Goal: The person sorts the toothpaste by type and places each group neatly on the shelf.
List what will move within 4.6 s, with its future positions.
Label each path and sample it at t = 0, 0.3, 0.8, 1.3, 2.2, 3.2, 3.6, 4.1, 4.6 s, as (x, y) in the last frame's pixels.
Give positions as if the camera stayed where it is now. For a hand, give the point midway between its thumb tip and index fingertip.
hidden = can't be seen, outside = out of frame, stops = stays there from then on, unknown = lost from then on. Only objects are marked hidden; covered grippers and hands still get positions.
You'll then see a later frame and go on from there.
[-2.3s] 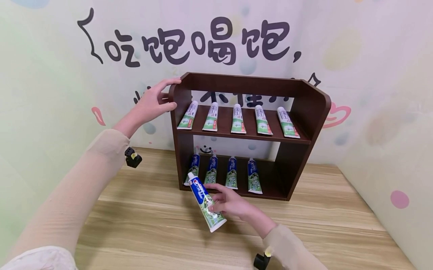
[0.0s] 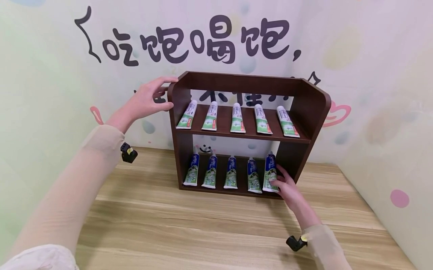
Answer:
right hand: (273, 173) (274, 175) (275, 177) (273, 179) (271, 186) (270, 195) stops

